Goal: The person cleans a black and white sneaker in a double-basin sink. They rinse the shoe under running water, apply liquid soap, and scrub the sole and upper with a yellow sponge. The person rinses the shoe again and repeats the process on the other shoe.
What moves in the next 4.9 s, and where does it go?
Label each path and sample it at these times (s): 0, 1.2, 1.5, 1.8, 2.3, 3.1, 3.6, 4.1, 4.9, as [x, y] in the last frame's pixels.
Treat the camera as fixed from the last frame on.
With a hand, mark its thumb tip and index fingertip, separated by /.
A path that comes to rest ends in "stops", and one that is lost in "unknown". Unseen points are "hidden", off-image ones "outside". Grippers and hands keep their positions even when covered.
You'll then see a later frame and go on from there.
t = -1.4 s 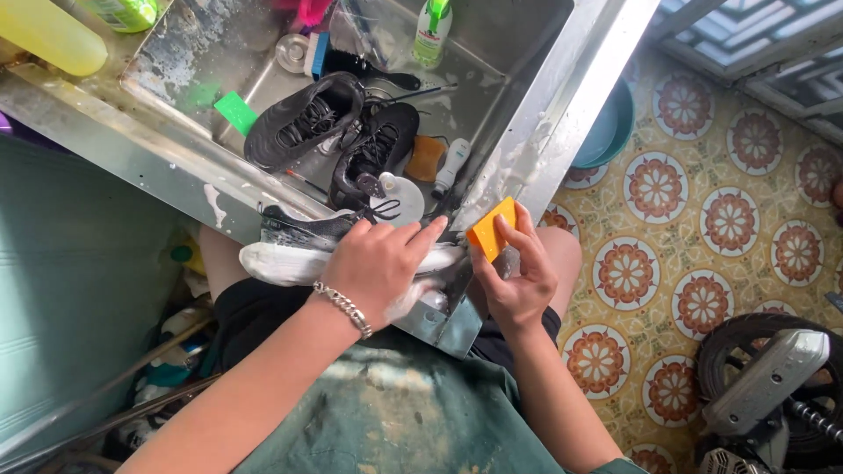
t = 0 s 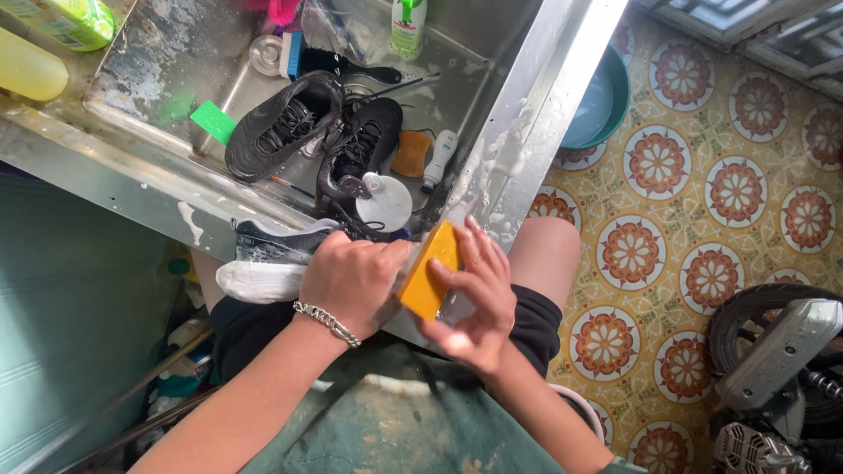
black sneaker with white sole: [310, 261] [384, 268] [415, 258] [378, 265] [369, 254] [370, 250] [368, 245] [372, 241] [363, 248]
yellow-orange scrubbing block: [429, 270] [541, 253] [524, 206] [463, 250] [433, 286] [432, 264] [397, 320] [376, 355] [419, 262]
left hand: [402, 275]/[394, 266] [485, 291]/[463, 304] [450, 300]/[435, 300] [400, 313]/[387, 297] [398, 313]/[387, 316] [391, 311]/[363, 346] [391, 327]/[373, 339] [408, 349]/[373, 353] [380, 318]/[346, 349]
right hand: [413, 300]/[436, 260] [498, 295]/[556, 260] [494, 240]/[533, 205] [453, 272]/[477, 237] [414, 327]/[429, 283] [418, 315]/[434, 273] [398, 375]/[403, 313] [396, 382]/[399, 313] [410, 312]/[421, 268]

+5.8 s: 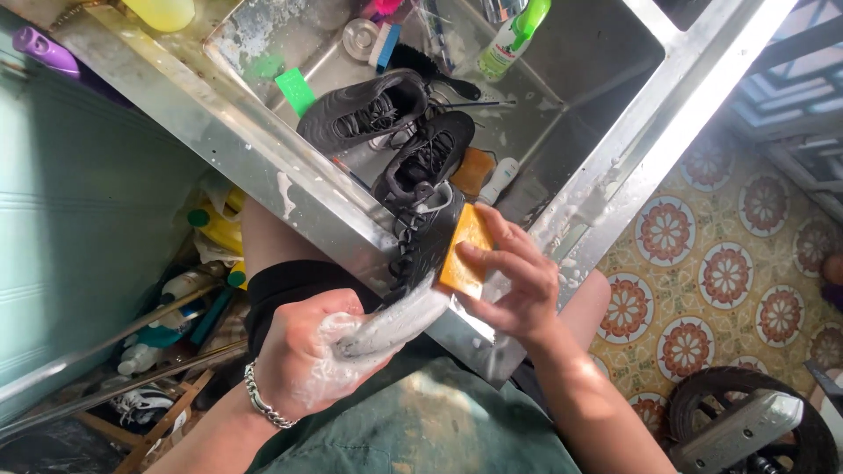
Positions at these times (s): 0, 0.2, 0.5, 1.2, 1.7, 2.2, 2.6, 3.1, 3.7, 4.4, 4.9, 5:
black sneaker with white sole: [415, 270] [410, 263] [355, 235] [370, 227] [456, 276] [454, 275] [455, 276] [460, 277] [455, 274] [459, 284] [417, 271] [425, 276]
yellow-orange scrubbing block: [465, 250] [528, 178] [464, 201] [453, 216] [507, 281] [523, 253] [496, 273] [531, 244] [529, 232] [543, 271] [590, 292] [598, 305]
left hand: [359, 349]/[337, 345] [371, 336]/[352, 307] [315, 308]/[289, 244] [352, 326]/[329, 277] [440, 357]/[437, 322] [404, 335]/[418, 326] [435, 363]/[431, 324] [428, 374]/[432, 333] [414, 375]/[414, 335] [397, 318]/[396, 296] [486, 291]/[535, 244] [498, 288]/[548, 250]
right hand: [453, 276]/[472, 242] [500, 198]/[529, 150] [448, 200]/[477, 202] [451, 224]/[472, 220] [530, 248]/[533, 266] [534, 244]/[540, 251] [528, 252]/[532, 262] [544, 237]/[543, 245] [541, 222]/[549, 241] [575, 242]/[571, 268] [620, 263]/[608, 290] [633, 276]/[618, 302]

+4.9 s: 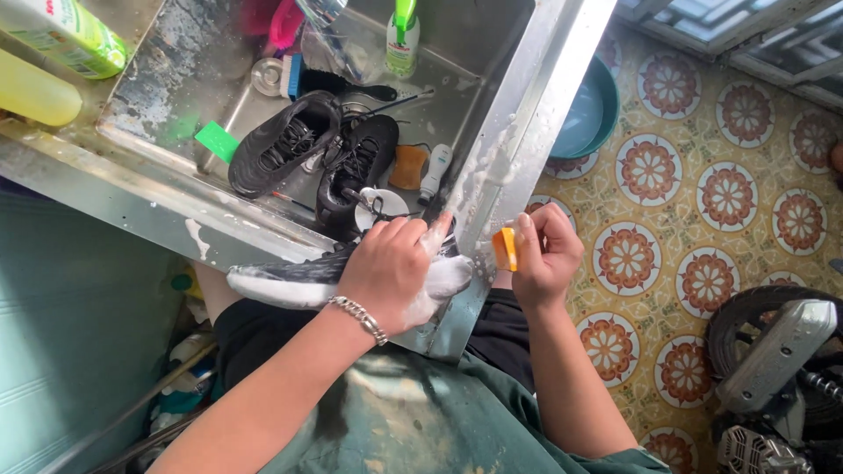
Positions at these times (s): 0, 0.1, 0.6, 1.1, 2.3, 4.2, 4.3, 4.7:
black sneaker with white sole: [336, 274] [336, 276] [333, 280] [326, 293] [323, 289] [357, 273] [353, 289] [307, 306]
yellow-orange scrubbing block: [504, 249] [505, 260] [426, 341] [470, 288] [443, 321] [400, 332] [412, 278] [403, 238]
left hand: [413, 275]/[443, 217] [416, 270]/[449, 220] [440, 275]/[453, 236] [429, 276]/[456, 236] [426, 276]/[454, 232] [340, 355]/[358, 303] [304, 319]/[354, 320] [253, 348]/[317, 300]
right hand: [522, 214]/[523, 242] [528, 222]/[527, 251] [462, 283]/[465, 299] [482, 258]/[485, 274] [474, 264]/[477, 284] [392, 282]/[402, 291] [401, 252]/[412, 264] [385, 214]/[395, 238]

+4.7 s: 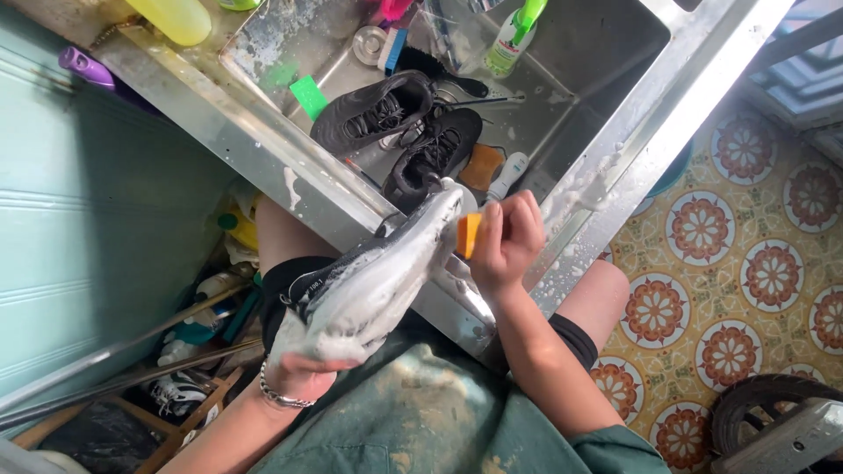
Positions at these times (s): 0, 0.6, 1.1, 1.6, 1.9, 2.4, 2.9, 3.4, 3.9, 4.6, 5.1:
black sneaker with white sole: [375, 279] [366, 283] [380, 284] [366, 253] [368, 169] [412, 146] [383, 96] [389, 88] [378, 99] [369, 90] [373, 87]
yellow-orange scrubbing block: [468, 236] [403, 284] [416, 267] [437, 209] [468, 151] [528, 93] stops
spray bottle with green trigger: [512, 41] [512, 41] [512, 41] [512, 41] [512, 41] [512, 41] [512, 41] [526, 32] [531, 162] [496, 261] [486, 247]
left hand: [321, 306]/[382, 275] [343, 333]/[362, 273] [376, 356]/[394, 315] [377, 329]/[366, 276] [399, 272]/[388, 264] [364, 142]/[379, 120] [359, 104]/[394, 83] [372, 102]/[381, 100] [358, 138]/[357, 120] [352, 141]/[349, 115] [357, 145]/[365, 102]
right hand: [493, 211]/[491, 237] [409, 244]/[427, 263] [429, 219]/[441, 244] [454, 188]/[459, 214] [449, 171]/[422, 146] [449, 153]/[443, 119] [530, 55]/[570, 23] [521, 47]/[534, 34] [532, 134]/[560, 117] [461, 213]/[477, 226] [452, 197]/[465, 201]

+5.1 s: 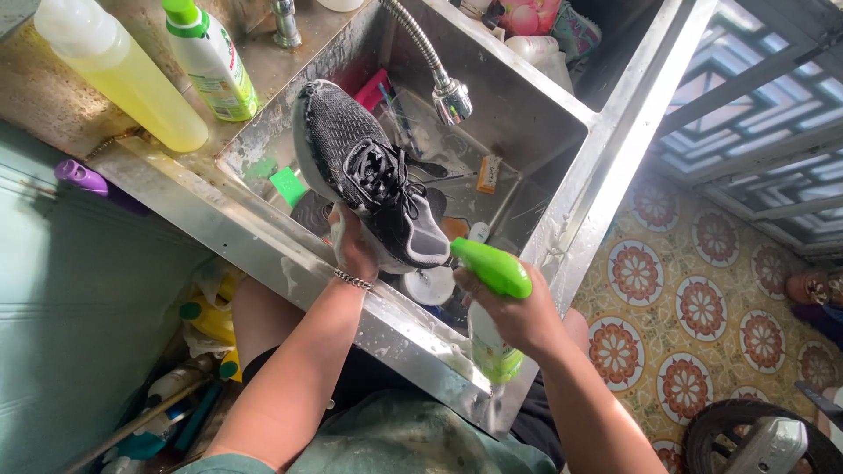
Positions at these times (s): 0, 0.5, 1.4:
black sneaker with white sole: [365, 178] [345, 187] [368, 179]
spray bottle with green trigger: [494, 313] [504, 166] [420, 159]
thin-handled bottle brush: [445, 178] [445, 178] [466, 222]
left hand: [354, 228]/[356, 189] [325, 170]/[358, 153] [337, 180]/[375, 168]
right hand: [458, 272]/[467, 274] [517, 152]/[516, 170] [492, 253]/[497, 239]

